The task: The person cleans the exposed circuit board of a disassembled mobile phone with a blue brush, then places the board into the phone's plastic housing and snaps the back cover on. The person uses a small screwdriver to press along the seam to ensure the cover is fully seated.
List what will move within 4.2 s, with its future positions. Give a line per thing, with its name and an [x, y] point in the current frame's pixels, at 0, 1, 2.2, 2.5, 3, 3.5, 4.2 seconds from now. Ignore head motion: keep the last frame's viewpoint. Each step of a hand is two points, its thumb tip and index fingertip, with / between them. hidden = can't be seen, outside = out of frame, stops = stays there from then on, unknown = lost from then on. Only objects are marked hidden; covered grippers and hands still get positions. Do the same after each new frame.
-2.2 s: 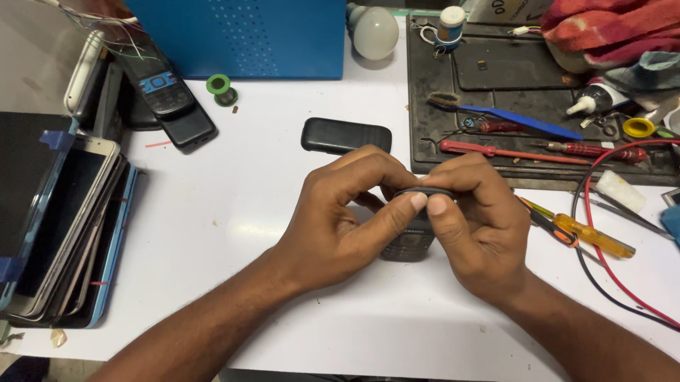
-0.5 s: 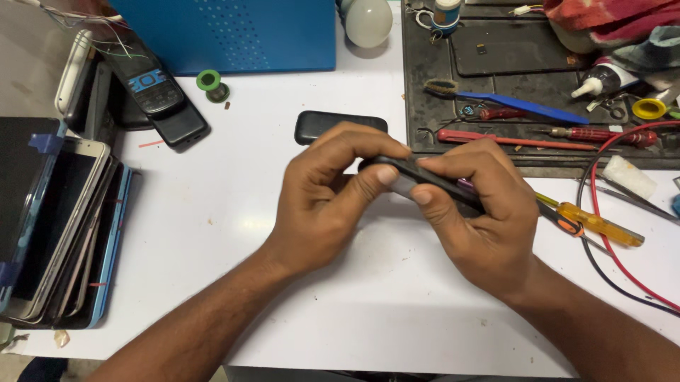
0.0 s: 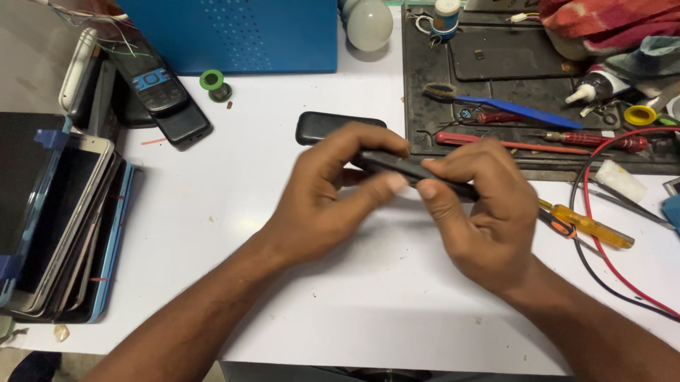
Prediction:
black keypad mobile phone: [416, 175] [392, 164] [411, 170] [417, 162] [414, 147] [414, 146] [401, 142]
left hand: [391, 178]/[397, 157] [385, 158]/[383, 126] [396, 173]/[398, 161] [399, 170]/[399, 146] [377, 153]/[380, 135] [370, 140]/[375, 126] [349, 125]/[364, 125]
right hand: [421, 184]/[434, 171] [446, 146]/[442, 139] [426, 176]/[427, 158] [440, 168]/[442, 156] [453, 162]/[457, 135] [456, 150]/[449, 135] [453, 150]/[447, 154]

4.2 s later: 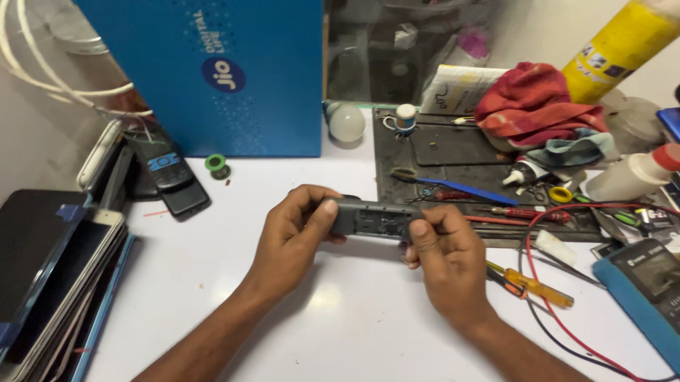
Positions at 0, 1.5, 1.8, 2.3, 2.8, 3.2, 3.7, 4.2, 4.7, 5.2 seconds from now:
black keypad mobile phone: [374, 219] hidden [415, 241] [368, 210] [389, 267] [375, 238] [350, 211] [359, 208] [351, 226] [336, 260]
left hand: [330, 205]/[342, 204] [388, 243]/[371, 247] [394, 254]/[376, 255] [356, 203]/[355, 189] [392, 258]/[366, 262] [351, 214]/[349, 218] [329, 203]/[330, 166] [320, 210]/[326, 157] [340, 213]/[336, 187] [350, 216]/[360, 232]
right hand: [418, 226]/[414, 229] [436, 179]/[424, 201] [463, 184]/[443, 216] [386, 208]/[379, 204] [417, 211]/[403, 247] [400, 220]/[381, 236] [366, 237]/[367, 194] [390, 227]/[371, 203] [364, 254]/[357, 234] [371, 242]/[371, 221]

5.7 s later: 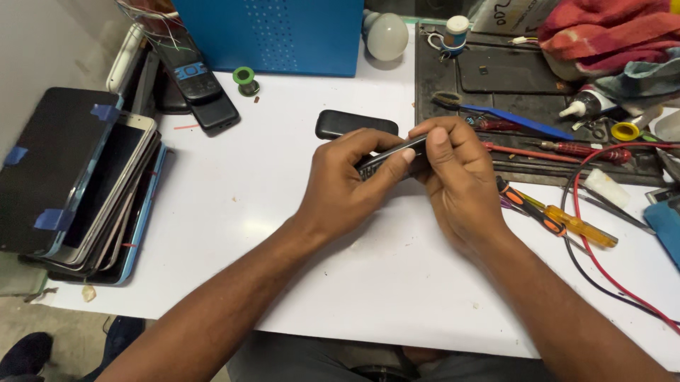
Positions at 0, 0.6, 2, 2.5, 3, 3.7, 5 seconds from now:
black keypad mobile phone: [392, 157] [407, 178] [424, 155] [420, 146] [416, 156] [409, 145] [416, 153]
left hand: [410, 157]/[406, 145] [419, 175]/[415, 167] [422, 168]/[424, 140] [417, 162]/[421, 132] [409, 168]/[412, 153] [392, 143]/[396, 130] [390, 141]/[402, 134]
right hand: [441, 132]/[421, 134] [465, 144]/[436, 154] [459, 149]/[436, 143] [462, 143]/[444, 127] [440, 153]/[423, 141] [432, 155]/[418, 135] [418, 158]/[427, 149]

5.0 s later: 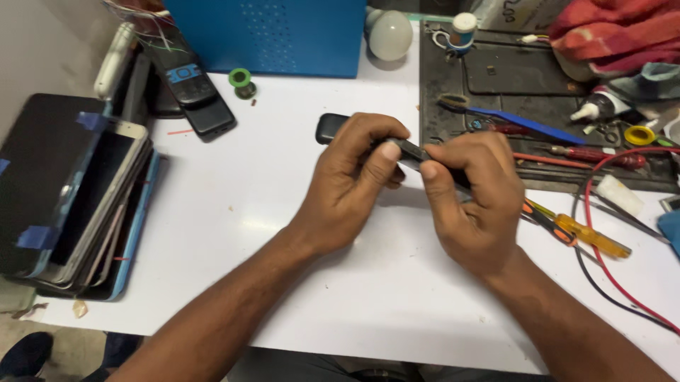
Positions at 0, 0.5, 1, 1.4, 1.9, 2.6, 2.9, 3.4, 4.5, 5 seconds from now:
black keypad mobile phone: [421, 159] [379, 190] [392, 203] [394, 208] [388, 222] [386, 228] [387, 227] [397, 231] [394, 245] [387, 245]
yellow flathead screwdriver: [580, 230] [580, 230] [580, 230] [573, 220] [494, 273] [466, 273] [465, 267] [468, 267] [523, 285] [510, 281]
left hand: [393, 147]/[406, 139] [372, 160]/[372, 156] [376, 212]/[382, 180] [387, 222]/[403, 159] [367, 278]/[414, 181] [365, 284]/[412, 196] [370, 285]/[413, 196] [386, 285]/[426, 197] [410, 263]/[414, 229] [402, 269]/[414, 233]
right hand: [422, 164]/[432, 154] [385, 199]/[392, 194] [576, 194]/[579, 183] [581, 221]/[587, 213] [483, 275]/[467, 249] [459, 279]/[426, 254] [447, 277]/[428, 250] [453, 275]/[434, 261] [499, 290]/[500, 272] [499, 287]/[482, 266]

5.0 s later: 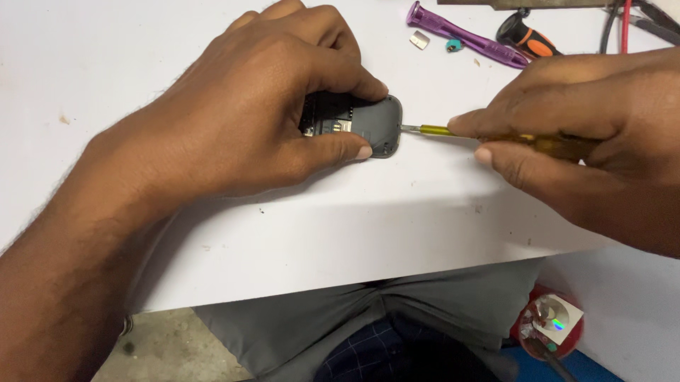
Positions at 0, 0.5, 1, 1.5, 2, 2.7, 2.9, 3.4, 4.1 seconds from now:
black keypad mobile phone: [335, 123] [333, 129] [321, 127] [323, 133] [334, 137] [311, 138] [309, 139] [309, 142] [316, 139]
yellow flathead screwdriver: [505, 140] [500, 131] [510, 136] [491, 115] [488, 106] [479, 106] [470, 120] [451, 125] [429, 108]
left hand: [359, 153]/[370, 99] [362, 155]/[367, 106] [363, 146]/[354, 56] [353, 156]/[353, 78] [360, 155]/[365, 83] [331, 121]/[316, 56] [322, 108]/[327, 57] [330, 125]/[333, 73] [334, 109]/[344, 65]
right hand: [486, 153]/[464, 129] [471, 141]/[443, 124] [491, 148]/[467, 121] [471, 134]/[454, 104] [471, 118]/[447, 99] [461, 123]/[447, 97] [452, 137]/[438, 107] [430, 138]/[419, 111] [438, 114]/[422, 101]

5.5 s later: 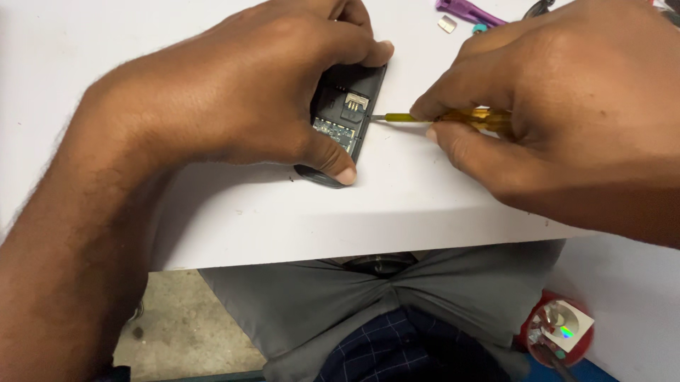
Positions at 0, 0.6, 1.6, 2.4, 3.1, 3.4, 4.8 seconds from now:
black keypad mobile phone: [344, 115] [345, 108] [350, 103] [331, 91] [338, 95] [341, 99] outside
yellow flathead screwdriver: [465, 119] [444, 100] [430, 136] [481, 158] [471, 155] [468, 144] hidden
left hand: [350, 184]/[378, 51] [357, 175]/[388, 47] [354, 169]/[384, 50] [335, 165]/[350, 41] [340, 167]/[334, 56] [346, 168]/[335, 79] [350, 16]/outside
right hand: [443, 139]/[435, 118] [454, 107]/[436, 91] [444, 148]/[434, 139] [455, 172]/[443, 140] [442, 167]/[431, 142] [446, 155]/[435, 147] outside

